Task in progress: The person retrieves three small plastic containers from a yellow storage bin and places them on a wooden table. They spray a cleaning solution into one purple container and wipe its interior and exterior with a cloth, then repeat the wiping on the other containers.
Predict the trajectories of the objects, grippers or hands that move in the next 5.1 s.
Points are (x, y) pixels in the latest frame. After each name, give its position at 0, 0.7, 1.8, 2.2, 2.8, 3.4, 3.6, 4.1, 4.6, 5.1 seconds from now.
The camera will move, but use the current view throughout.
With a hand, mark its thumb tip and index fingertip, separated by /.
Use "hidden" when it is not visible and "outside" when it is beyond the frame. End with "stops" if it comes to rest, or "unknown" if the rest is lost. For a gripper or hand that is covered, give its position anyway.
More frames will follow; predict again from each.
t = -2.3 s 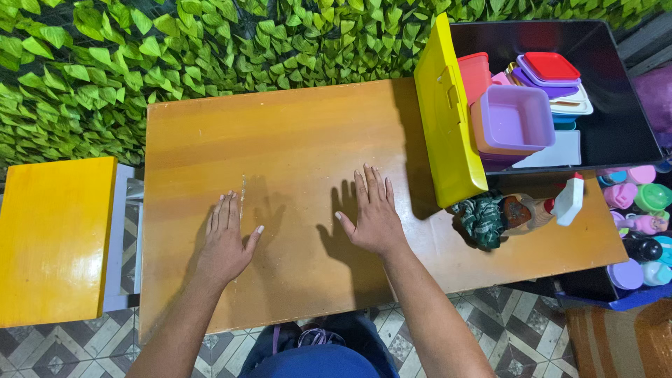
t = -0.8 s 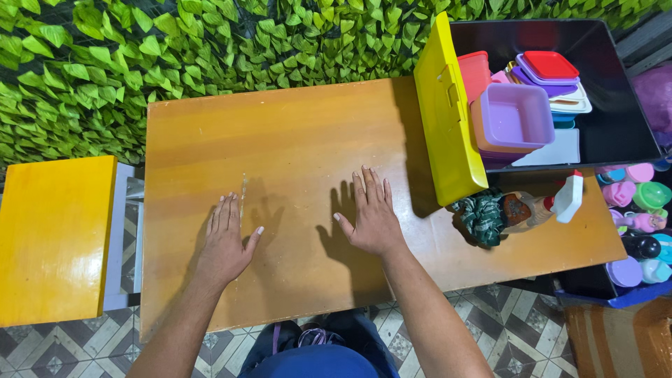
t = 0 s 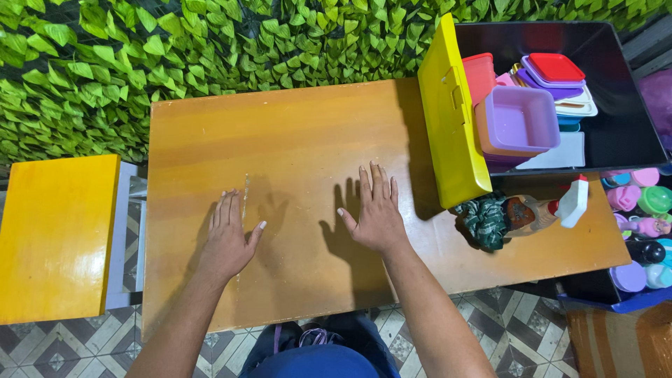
light lavender square container: (522, 120) (522, 120) (522, 120) (522, 120) (522, 120) (522, 120) (517, 123) (503, 128) (548, 100) (568, 64)
orange square container: (490, 145) (490, 145) (490, 145) (490, 145) (490, 145) (490, 145) (493, 157) (478, 164) (513, 143) (524, 118)
purple square container: (506, 160) (506, 160) (506, 160) (506, 160) (506, 160) (506, 160) (509, 161) (491, 168) (533, 146) (551, 121)
purple square container: (502, 167) (502, 167) (502, 167) (502, 167) (502, 167) (502, 167) (502, 170) (484, 175) (523, 153) (539, 129)
left hand: (262, 223)/(232, 192) (264, 225)/(238, 196) (273, 245)/(251, 217) (307, 221)/(284, 191) (419, 171)/(398, 132) (460, 140)/(444, 120) (461, 139)/(445, 122) (464, 142)/(456, 134) (489, 118)/(469, 106) (488, 89)/(495, 102)
right hand: (342, 209)/(367, 169) (342, 210)/(364, 171) (348, 231)/(365, 198) (380, 227)/(403, 195) (512, 193)/(557, 158) (544, 133)/(545, 136) (521, 137)/(520, 141) (506, 156)/(505, 161) (544, 133)/(535, 141) (557, 99)/(555, 112)

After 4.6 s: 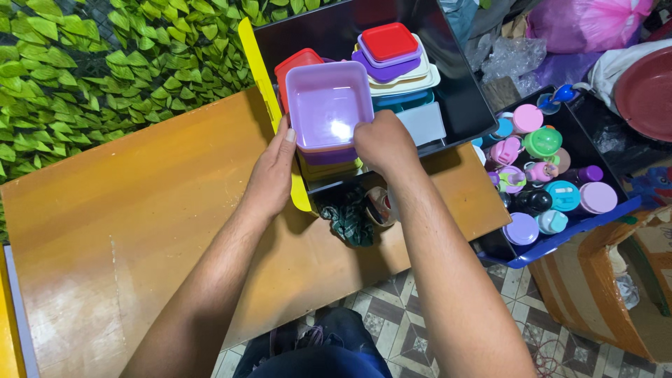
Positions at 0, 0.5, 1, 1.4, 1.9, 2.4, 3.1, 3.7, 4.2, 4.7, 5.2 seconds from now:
light lavender square container: (329, 105) (287, 82) (173, 123) (171, 193) (165, 233) (158, 244) (161, 242) (137, 251) (129, 264) (113, 251) (218, 220)
orange square container: (329, 149) (299, 135) (211, 170) (201, 222) hidden hidden hidden hidden hidden (168, 259) (181, 250)
purple square container: (330, 156) (296, 146) (198, 186) (191, 233) hidden hidden hidden hidden hidden hidden hidden
purple square container: (331, 163) (299, 151) (207, 191) (198, 237) hidden hidden hidden hidden hidden hidden hidden
left hand: (290, 132)/(288, 115) (243, 118)/(279, 119) (136, 152)/(190, 146) (148, 210)/(176, 215) (151, 255)/(174, 250) (152, 264)/(168, 252) (168, 263)/(183, 253) (174, 277)/(163, 242) (198, 283)/(147, 229) (191, 285)/(144, 233) (192, 281)/(149, 231)
right hand: (362, 128)/(368, 134) (339, 101)/(355, 109) (252, 133)/(272, 141) (227, 193)/(244, 198) (218, 231)/(230, 234) (213, 241)/(234, 214) (212, 245)/(218, 217) (177, 278)/(171, 265) (182, 287)/(186, 287) (195, 267)/(181, 263) (264, 241)/(254, 236)

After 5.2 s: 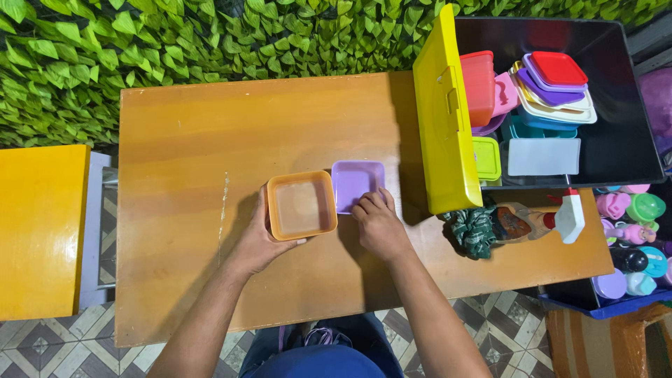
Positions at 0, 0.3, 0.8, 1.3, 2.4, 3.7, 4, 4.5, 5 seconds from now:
light lavender square container: (358, 186) (358, 184) (354, 137) stops
orange square container: (301, 205) (301, 204) (301, 203) (372, 168) (370, 235) (361, 189) stops
purple square container: hidden hidden hidden (305, 206) (303, 207) (300, 210) (300, 214) (301, 216) (306, 157)
purple square container: hidden hidden hidden hidden hidden hidden hidden (296, 250) (299, 228)
left hand: (305, 238)/(272, 177) (305, 239)/(270, 178) (305, 240)/(274, 179) (306, 243)/(269, 177) (307, 240)/(270, 179) (303, 251)/(276, 184) (300, 251)/(276, 189) (304, 263)/(277, 191) (300, 266)/(274, 201)
right hand: (364, 221)/(355, 213) (358, 222)/(356, 193) (312, 239)/(306, 234) (366, 201)/(365, 197) (370, 267)/(370, 263) (313, 244)/(311, 239) (308, 248)/(311, 244) (310, 244)/(310, 241) (315, 191)/(311, 186)

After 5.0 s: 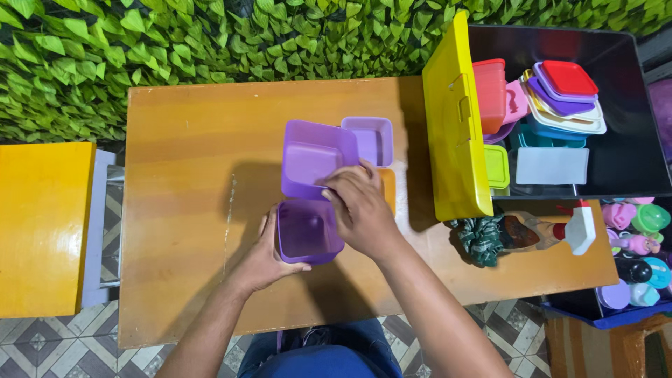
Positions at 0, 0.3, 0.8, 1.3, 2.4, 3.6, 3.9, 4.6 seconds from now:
purple square container: (318, 160) (294, 157) (303, 151) (307, 145) (316, 148) stops
purple square container: (309, 231) (302, 240) (302, 246) (302, 246) (321, 260) (379, 274) (371, 272) (351, 278)
spray bottle with white and red trigger: (541, 231) (541, 231) (541, 231) (541, 231) (541, 231) (556, 235) (540, 237) (465, 251)
dark green checked cloth: (480, 238) (480, 238) (480, 238) (480, 238) (480, 238) (480, 238) (480, 238) (410, 244)
left hand: (310, 269)/(285, 203) (305, 275)/(276, 209) (306, 277)/(280, 216) (306, 276)/(281, 219) (329, 296)/(299, 232) (388, 305)/(367, 248) (378, 304)/(348, 242) (359, 307)/(326, 248)
right hand: (329, 195)/(325, 190) (306, 189)/(297, 182) (316, 180)/(307, 171) (309, 176)/(312, 158) (401, 271)/(409, 261) (479, 238)/(529, 230) (481, 242)/(507, 236) (425, 258)/(446, 251)

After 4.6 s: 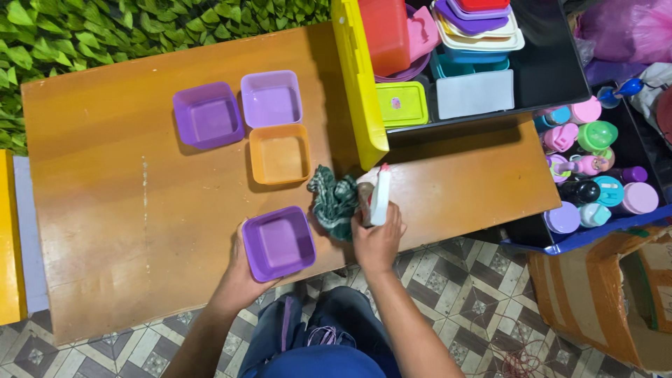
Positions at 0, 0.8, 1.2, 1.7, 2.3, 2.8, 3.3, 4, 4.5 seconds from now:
purple square container: (278, 244) (271, 243) (276, 235) (276, 231) (256, 232) (245, 231) (258, 231) (236, 234) (225, 225)
spray bottle with white and red trigger: (373, 198) (396, 182) (397, 183) (405, 243) (283, 283) (280, 287) (299, 278) (407, 213) (408, 209)
dark green checked cloth: (334, 202) (343, 191) stops
left hand: (291, 272)/(247, 218) (283, 275)/(243, 218) (293, 264)/(257, 213) (289, 261)/(240, 206) (261, 257)/(214, 214) (255, 257)/(202, 214) (271, 263)/(214, 214) (253, 263)/(193, 221) (243, 255)/(186, 207)
right hand: (357, 214)/(378, 204) (380, 181)/(408, 162) (387, 175)/(413, 148) (400, 234)/(407, 202) (277, 285)/(280, 255) (283, 289)/(277, 251) (299, 276)/(294, 245) (418, 205)/(431, 179) (405, 219)/(445, 205)

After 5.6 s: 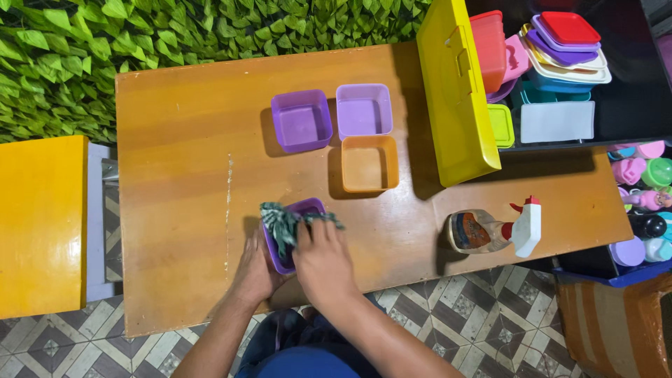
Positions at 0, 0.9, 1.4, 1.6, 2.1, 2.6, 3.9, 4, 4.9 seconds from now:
purple square container: (293, 236) (301, 230) (302, 234) (305, 235) (302, 238) (292, 214) (300, 220) (298, 221) (295, 214)
dark green checked cloth: (289, 224) (300, 227) (304, 240) (305, 241) (301, 243) (290, 226) (294, 231) (293, 233) (268, 221)
left hand: (301, 270)/(270, 216) (292, 261)/(272, 218) (294, 264)/(272, 216) (298, 260)/(274, 214) (298, 268)/(276, 216) (292, 258)/(256, 218) (286, 261)/(258, 213) (285, 255)/(258, 210) (288, 263)/(273, 219)
right hand: (300, 256)/(304, 227) (288, 260)/(290, 235) (301, 282)/(296, 261) (306, 281)/(292, 249) (303, 278)/(296, 260) (275, 256)/(275, 237) (297, 264)/(289, 251) (300, 261)/(294, 253) (265, 242)/(271, 231)

